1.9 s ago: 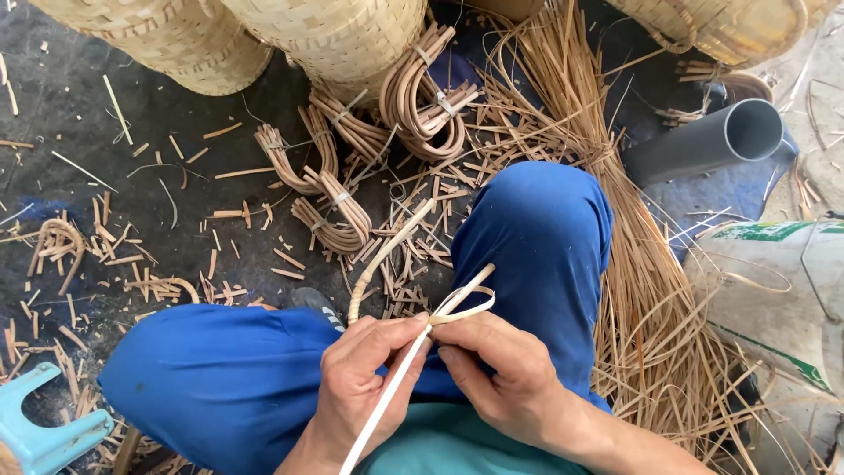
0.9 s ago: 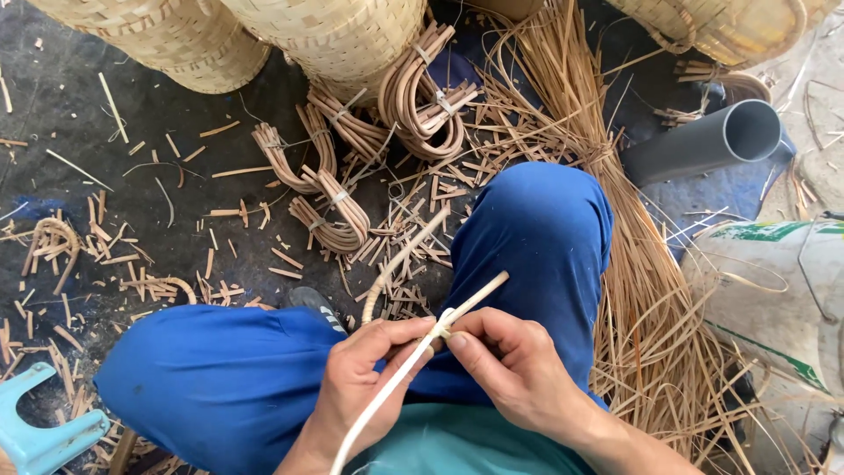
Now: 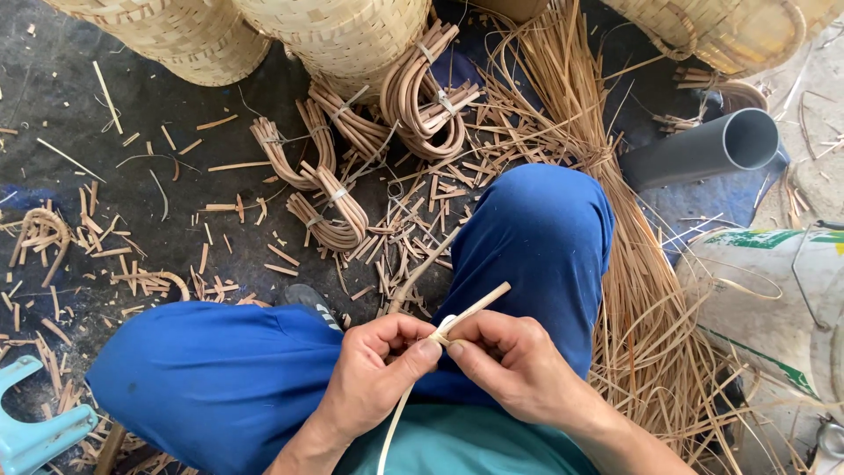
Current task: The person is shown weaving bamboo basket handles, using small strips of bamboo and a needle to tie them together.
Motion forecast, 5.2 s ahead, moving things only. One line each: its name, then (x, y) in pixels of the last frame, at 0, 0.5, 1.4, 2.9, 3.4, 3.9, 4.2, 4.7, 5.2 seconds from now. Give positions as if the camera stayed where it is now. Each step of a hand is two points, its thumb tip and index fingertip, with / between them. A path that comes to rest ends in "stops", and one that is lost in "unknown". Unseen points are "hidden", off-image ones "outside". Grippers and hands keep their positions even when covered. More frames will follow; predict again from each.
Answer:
wrapped U-shaped cane handle: (396, 306) (385, 311) (434, 348) (293, 312) (288, 323) (301, 319) (276, 315) (302, 313) (438, 456)
pale binding strip: (400, 406) (441, 331) (407, 416) (392, 282) (367, 299) (378, 310) (326, 290) (316, 299) (380, 417)
left hand: (434, 347)/(441, 340) (421, 352)/(429, 336) (426, 369)/(421, 348) (383, 333)/(355, 346) (395, 347)/(394, 333) (407, 336)/(407, 306) (365, 323)/(353, 316) (348, 333)/(351, 319) (352, 440)/(366, 417)
right hand: (454, 348)/(448, 353) (458, 352)/(453, 351) (457, 347)/(445, 341) (433, 335)/(419, 302) (379, 324)/(365, 317) (366, 332)/(362, 331) (381, 348)/(367, 310) (369, 337)/(367, 325) (395, 411)/(397, 411)

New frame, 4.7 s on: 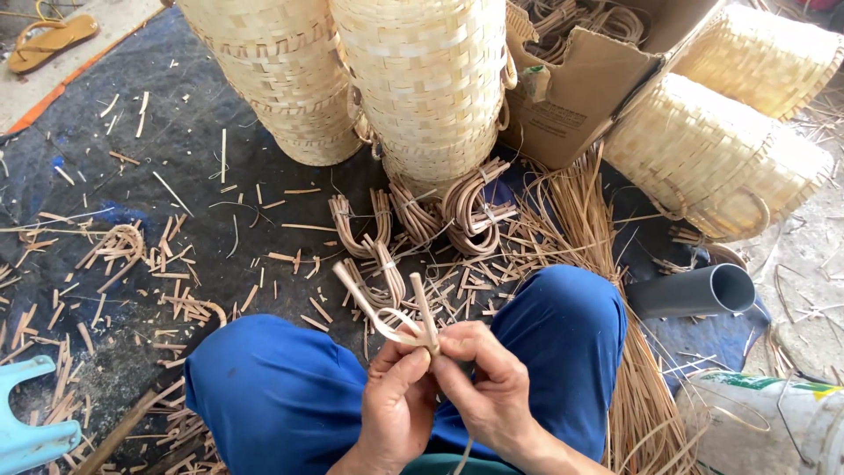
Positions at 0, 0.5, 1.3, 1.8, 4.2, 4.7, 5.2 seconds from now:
wrapped U-shaped cane handle: (389, 332) (487, 466) (491, 466) (486, 463) hidden (413, 304) (440, 240)
pale binding strip: (402, 323) (441, 427) outside (468, 422) hidden (413, 226) (425, 161)
yellow-handled scissors: hidden hidden hidden hidden (585, 460) (531, 440) hidden
left hand: (420, 357)/(425, 345) (426, 431)/(436, 418) (421, 446)/(430, 453) (408, 451)/(418, 459) unknown
right hand: (437, 362)/(439, 351) (449, 430)/(447, 433) (473, 444)/(493, 428) (489, 436)/(469, 368) (646, 340)/(637, 340) (519, 447)/(536, 432) (593, 375)/(610, 338)

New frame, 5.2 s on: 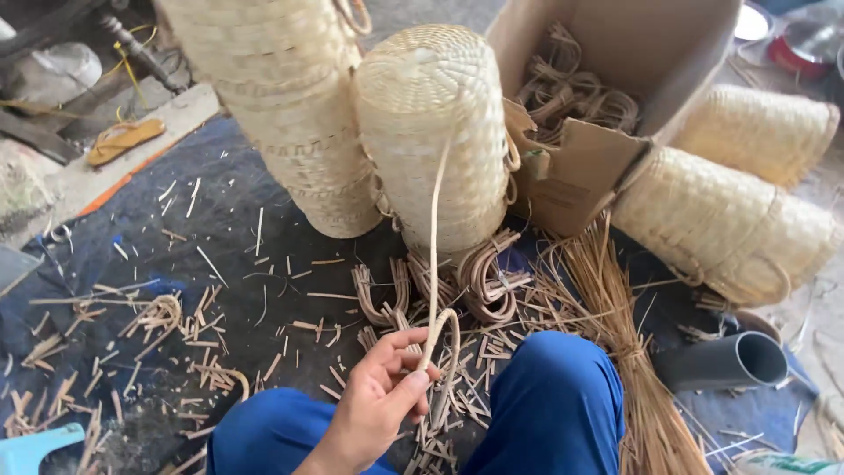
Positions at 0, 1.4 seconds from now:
wrapped U-shaped cane handle: (450, 323) (489, 425)
pale binding strip: (434, 251) (599, 425)
left hand: (424, 374)/(429, 337) (478, 454)/(476, 449)
right hand: (623, 463)/(637, 420) outside/(599, 466)

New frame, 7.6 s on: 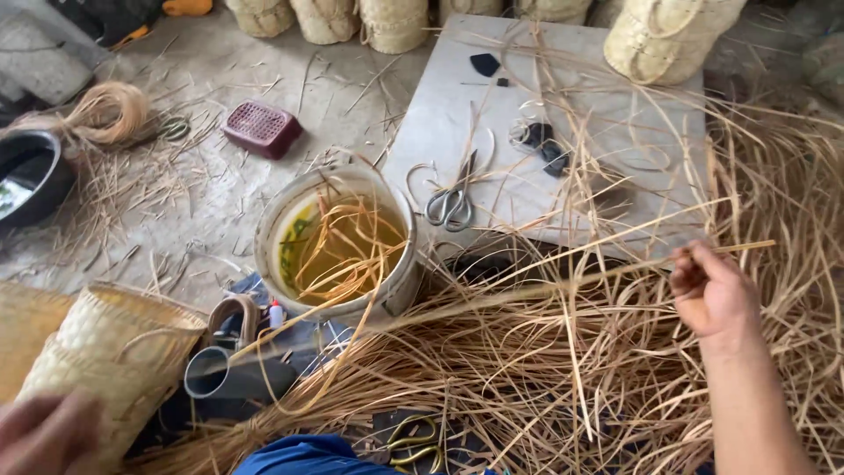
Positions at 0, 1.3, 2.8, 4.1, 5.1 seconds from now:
orange soaked binding strip: (554, 288) hidden outside outside outside
left hand: (95, 423)/(96, 399) outside outside outside outside

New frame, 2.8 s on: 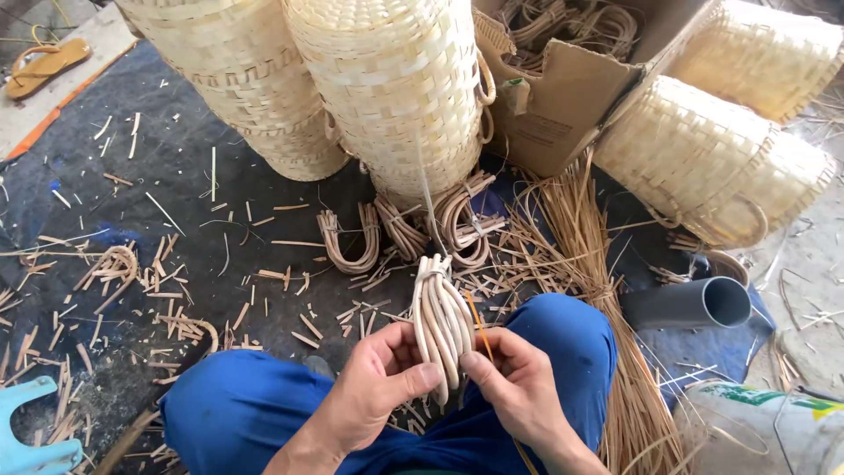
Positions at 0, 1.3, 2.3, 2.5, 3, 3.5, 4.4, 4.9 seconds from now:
orange soaked binding strip: (485, 343) (495, 344) (475, 341) (470, 348) (472, 341) (483, 340) (459, 394) (542, 330)
tied bundle of bent canes: (442, 323) (440, 321) (426, 325) (430, 323) (414, 331) (414, 334) (420, 293) (420, 293)
bare U-shaped cane handle: hidden hidden hidden hidden hidden hidden (428, 334) (458, 365)
left hand: (433, 369)/(444, 341) (431, 367)/(429, 329) (439, 367)/(441, 354) (433, 362)/(438, 349) (441, 363)/(441, 352) (438, 359)/(438, 345) (413, 338)/(428, 314) (444, 375)/(444, 359)
right hand: (470, 359)/(464, 349) (473, 355)/(483, 338) (465, 365)/(466, 359) (457, 376)/(467, 361) (463, 366)/(464, 369) (469, 360)/(461, 363) (446, 400)/(456, 386) (525, 357)/(509, 348)

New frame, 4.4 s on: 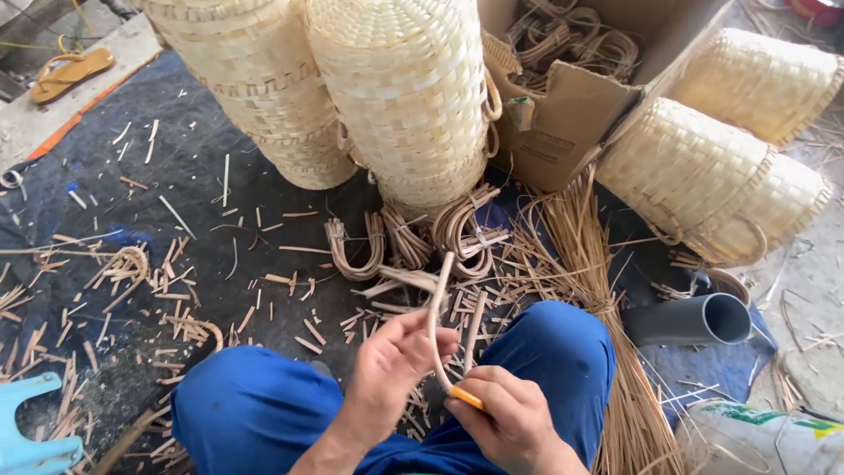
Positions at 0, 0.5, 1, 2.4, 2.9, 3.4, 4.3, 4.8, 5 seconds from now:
orange soaked binding strip: (466, 397) (548, 338) (559, 366) outside (561, 402) (524, 428) (512, 463) outside outside
bare U-shaped cane handle: (437, 336) (465, 369) (423, 442) outside (505, 412) (505, 436) (492, 414) (496, 415) (488, 392)
left hand: (422, 339)/(437, 318) (452, 376)/(452, 361) (434, 356)/(441, 347) outside/(474, 465) (497, 427)/(492, 405) (502, 453)/(491, 427) (482, 425)/(475, 408) (483, 428)/(480, 416) (496, 431)/(497, 419)
right hand: (452, 403)/(462, 389) (531, 364)/(516, 354) (570, 392)/(552, 374) outside/(511, 473) (610, 405)/(601, 387) (541, 434)/(535, 407) outside/(523, 471) (496, 469)/(503, 442) (500, 417)/(506, 405)

